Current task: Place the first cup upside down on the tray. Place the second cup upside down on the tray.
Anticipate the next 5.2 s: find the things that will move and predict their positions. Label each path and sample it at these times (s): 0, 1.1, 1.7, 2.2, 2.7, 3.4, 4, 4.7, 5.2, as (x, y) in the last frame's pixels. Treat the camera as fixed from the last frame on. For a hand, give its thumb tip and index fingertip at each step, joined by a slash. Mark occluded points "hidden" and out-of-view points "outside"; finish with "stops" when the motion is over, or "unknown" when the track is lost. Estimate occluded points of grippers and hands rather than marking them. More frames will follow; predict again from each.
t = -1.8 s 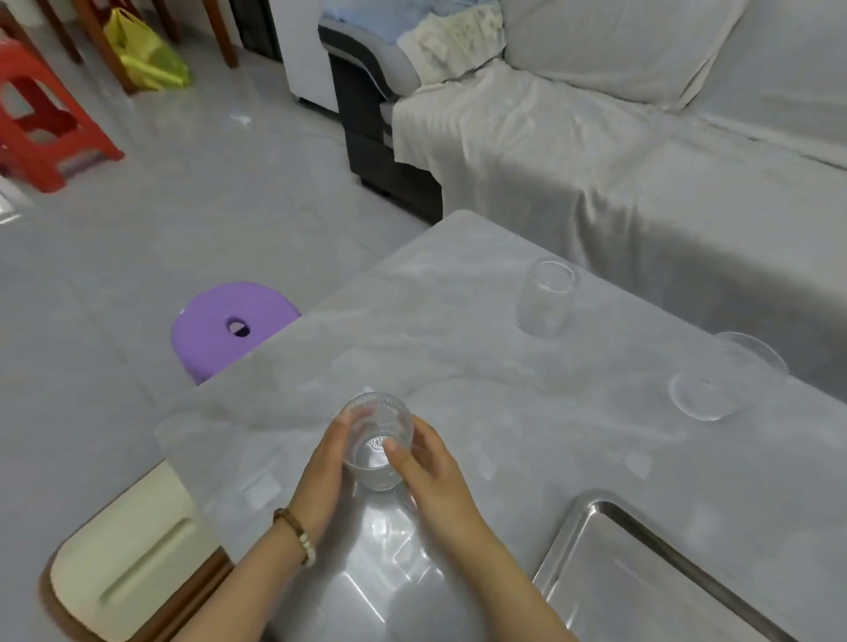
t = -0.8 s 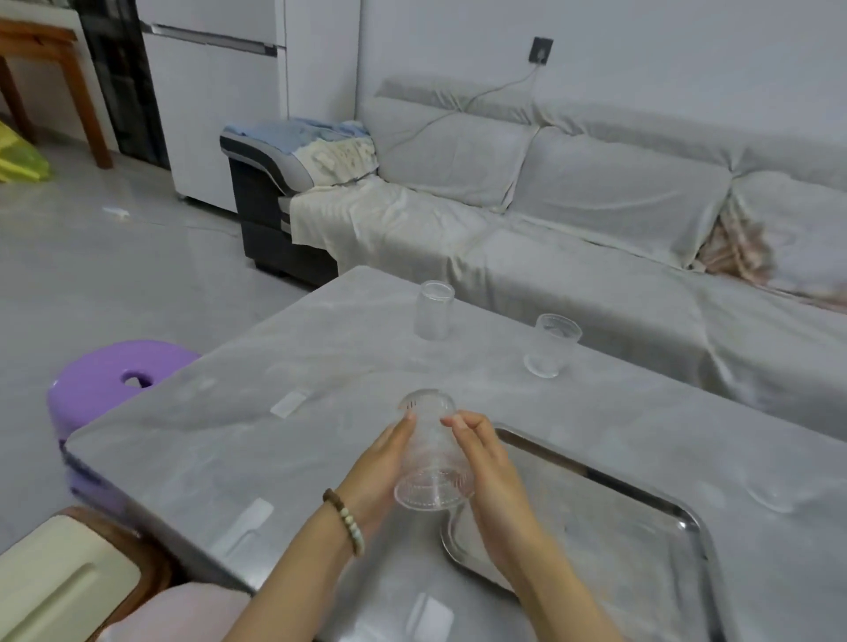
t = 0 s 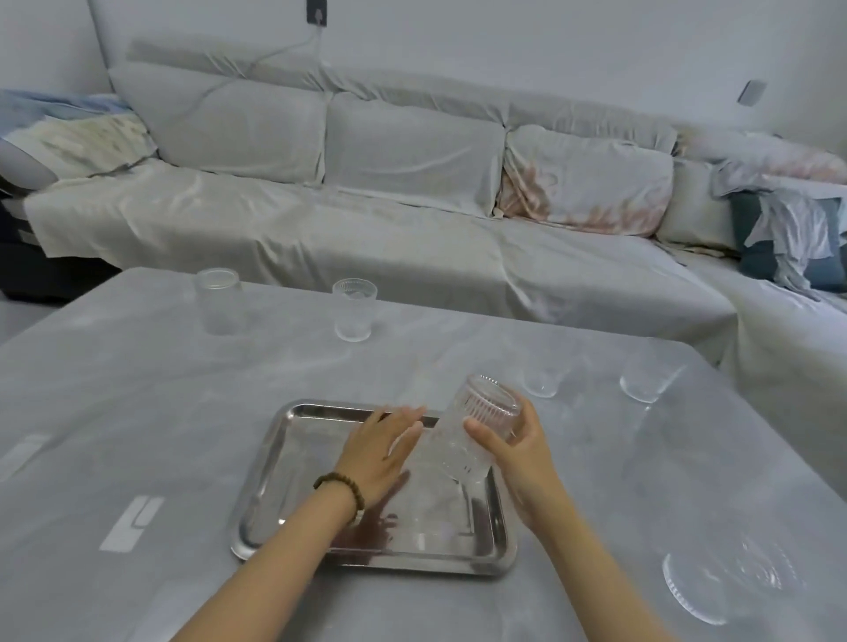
clear ribbed glass cup: (474, 426) (459, 441) stops
clear ribbed glass cup: (221, 302) (221, 302) (221, 302) (221, 302) (222, 303) (292, 293) (461, 456) (470, 499) (466, 501)
left hand: (418, 424)/(421, 401) (395, 455)/(389, 421) (269, 372)/(280, 364) (163, 312)/(156, 302) (204, 286)/(217, 280) (256, 264)/(286, 251) (458, 443)/(451, 404) (473, 493)/(466, 450) (471, 498)/(465, 448)
right hand: (460, 429)/(484, 387) (440, 445)/(473, 395) (395, 336)/(429, 294) (235, 305)/(263, 284) (218, 291)/(216, 282) (290, 270)/(309, 252) (491, 452)/(481, 409) (494, 500)/(486, 455) (492, 507)/(485, 458)

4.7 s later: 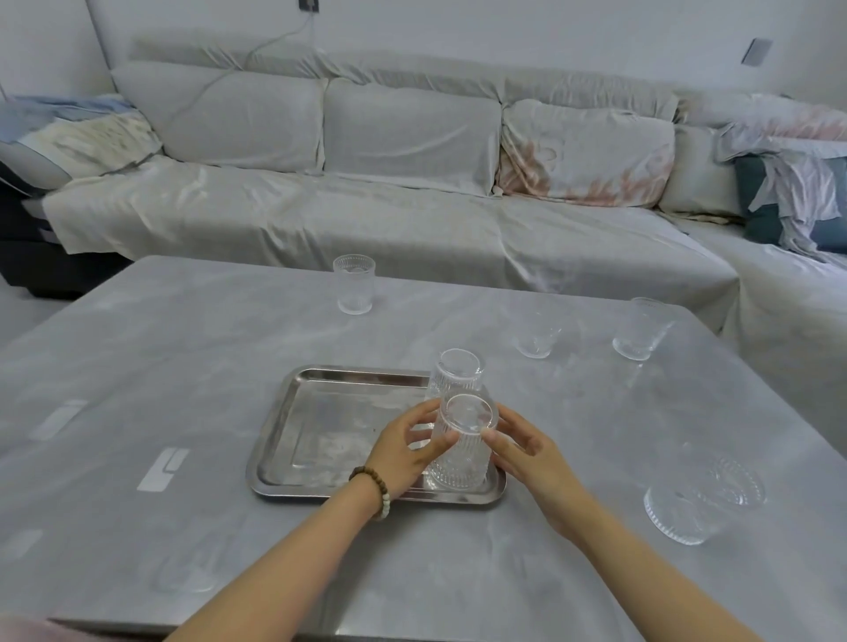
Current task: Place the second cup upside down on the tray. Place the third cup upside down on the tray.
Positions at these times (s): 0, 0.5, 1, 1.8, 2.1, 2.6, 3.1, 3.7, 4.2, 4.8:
clear ribbed glass cup: (353, 285) (353, 285) (353, 285) (353, 285) (354, 282) (356, 275) (376, 307) (389, 379) (391, 384) (399, 389)
left hand: (461, 431)/(456, 396) (459, 435)/(455, 395) (447, 423)/(441, 395) (319, 291)/(307, 281) (356, 278)/(335, 254) (343, 253)/(340, 260) (351, 300)/(360, 305) (378, 358)/(379, 358) (380, 358)/(380, 358) (418, 311)/(416, 302)
right hand: (480, 435)/(474, 400) (477, 441)/(474, 404) (480, 434)/(483, 403) (371, 303)/(391, 281) (355, 309)/(370, 282) (357, 294)/(369, 282) (391, 319)/(406, 285) (385, 385)/(397, 333) (385, 386)/(398, 338) (498, 344)/(505, 312)

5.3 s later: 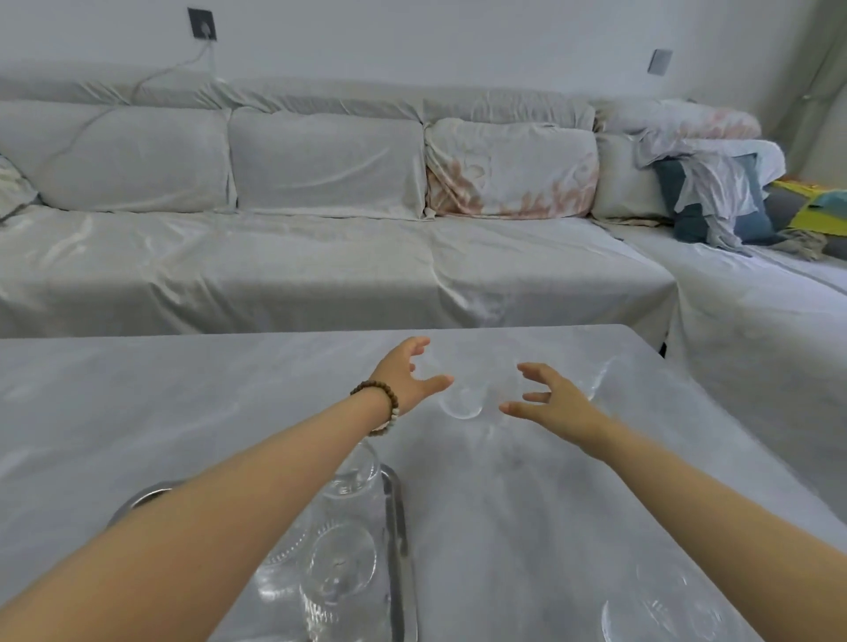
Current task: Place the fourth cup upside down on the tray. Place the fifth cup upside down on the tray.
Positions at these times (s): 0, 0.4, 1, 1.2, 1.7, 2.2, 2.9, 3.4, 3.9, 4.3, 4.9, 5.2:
clear ribbed glass cup: (464, 384) (470, 378) (465, 356) (406, 367) (215, 525) (239, 606) stops
clear ribbed glass cup: (582, 371) (582, 371) (582, 371) (582, 371) (582, 371) (582, 371) (582, 371) (582, 371) (582, 371) (583, 371) (566, 377) (526, 338)
left hand: (453, 375)/(427, 338) (495, 374)/(453, 335) (451, 322)/(433, 318) (365, 340)/(375, 331) (157, 514)/(193, 480) (205, 564)/(245, 556) (213, 562)/(241, 554) (247, 386)/(249, 379) (507, 354)/(486, 348) (597, 356)/(555, 328) (580, 347)/(539, 340) (506, 293)/(512, 320)
right hand: (497, 405)/(514, 364) (492, 406)/(505, 369) (484, 389)/(473, 365) (439, 403)/(433, 370) (198, 539)/(255, 438) (191, 631)/(245, 517) (189, 627)/(235, 523) (455, 449)/(461, 413) (615, 402)/(628, 381) (584, 397)/(600, 376) (583, 407)/(584, 383) (560, 345)/(532, 346)

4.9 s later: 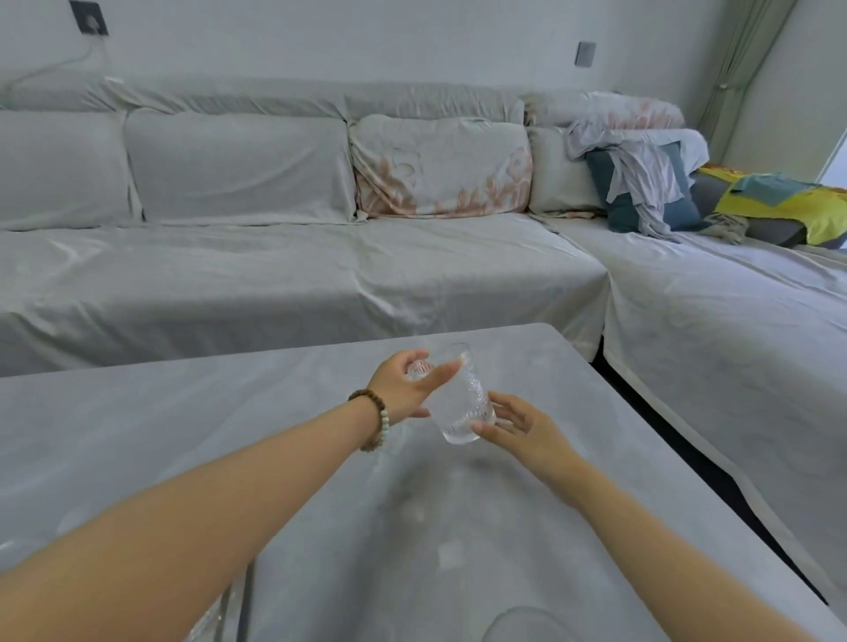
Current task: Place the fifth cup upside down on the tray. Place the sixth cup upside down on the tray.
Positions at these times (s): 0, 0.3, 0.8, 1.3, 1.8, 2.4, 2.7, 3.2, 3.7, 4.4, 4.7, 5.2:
clear ribbed glass cup: (453, 394) (356, 362) outside outside outside outside stops
clear ribbed glass cup: (527, 626) (527, 626) (527, 626) (527, 626) (527, 626) (527, 626) (527, 626) (527, 626) outside (364, 618) outside outside
left hand: (459, 360)/(428, 352) (312, 309)/(347, 340) outside outside outside outside outside outside/(354, 566) outside/(533, 581) outside/(283, 579) outside outside
right hand: (470, 428)/(475, 398) (391, 369)/(383, 368) outside/(19, 415) outside outside outside outside/(72, 459) outside/(534, 549) outside outside/(406, 625) outside/(61, 625) outside

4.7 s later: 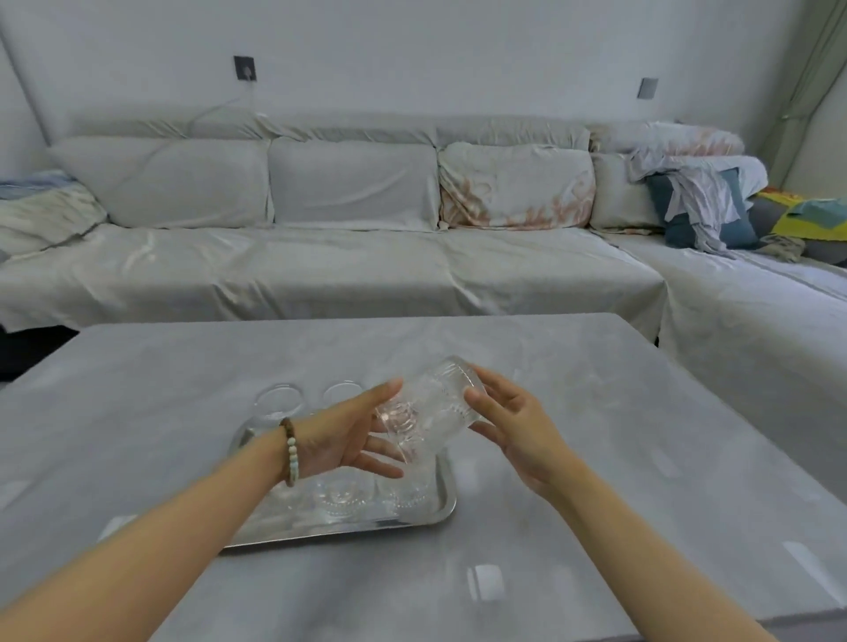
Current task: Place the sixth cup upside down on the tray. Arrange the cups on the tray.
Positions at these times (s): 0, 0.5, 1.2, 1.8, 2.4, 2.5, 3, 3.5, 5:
clear ribbed glass cup: (404, 483) (404, 483) (404, 483) (404, 483) (404, 461) (403, 461) (392, 459) stops
clear ribbed glass cup: (344, 487) (344, 487) (336, 475) (334, 471) (339, 469) (340, 468) (330, 469) stops
clear ribbed glass cup: (430, 408) (255, 421) (264, 481) (266, 477) (273, 474) (274, 473) (262, 475) stops
left hand: (410, 386)/(426, 408) (257, 412)/(284, 405) (288, 496)/(258, 438) (290, 500)/(244, 425) (299, 498)/(259, 417) (300, 497)/(261, 418) (298, 492)/(236, 402) (337, 497)/(343, 404) (294, 501)/(265, 426)
right hand: (464, 397)/(452, 367) (290, 390)/(281, 375) (322, 470)/(322, 428) (369, 470)/(411, 374) (384, 507)/(414, 402) (383, 507)/(412, 405) (366, 496)/(418, 395) (387, 493)/(370, 415) (380, 507)/(411, 402)

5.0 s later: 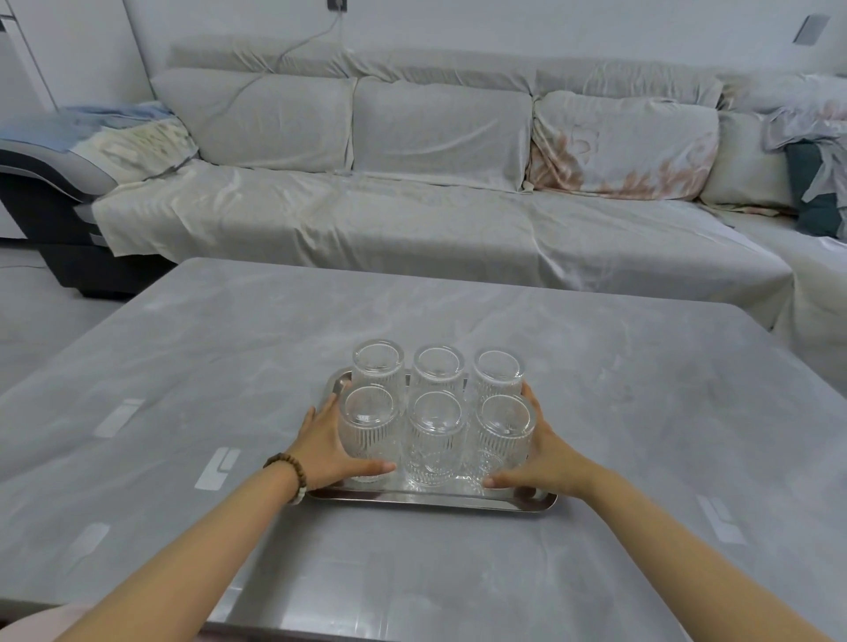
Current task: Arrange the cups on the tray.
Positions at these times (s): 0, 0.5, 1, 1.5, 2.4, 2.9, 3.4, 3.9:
left hand: (395, 464)/(361, 381) (431, 469)/(431, 357) (434, 465)/(445, 371) (379, 524)/(333, 386) (376, 510)/(330, 396) (376, 499)/(334, 390) (392, 479)/(347, 382) (402, 451)/(355, 369)
right hand: (480, 486)/(514, 379) (474, 480)/(527, 377) (474, 481)/(525, 382) (473, 519)/(522, 400) (471, 516)/(515, 406) (472, 511)/(520, 416) (476, 492)/(520, 399) (486, 466)/(520, 400)

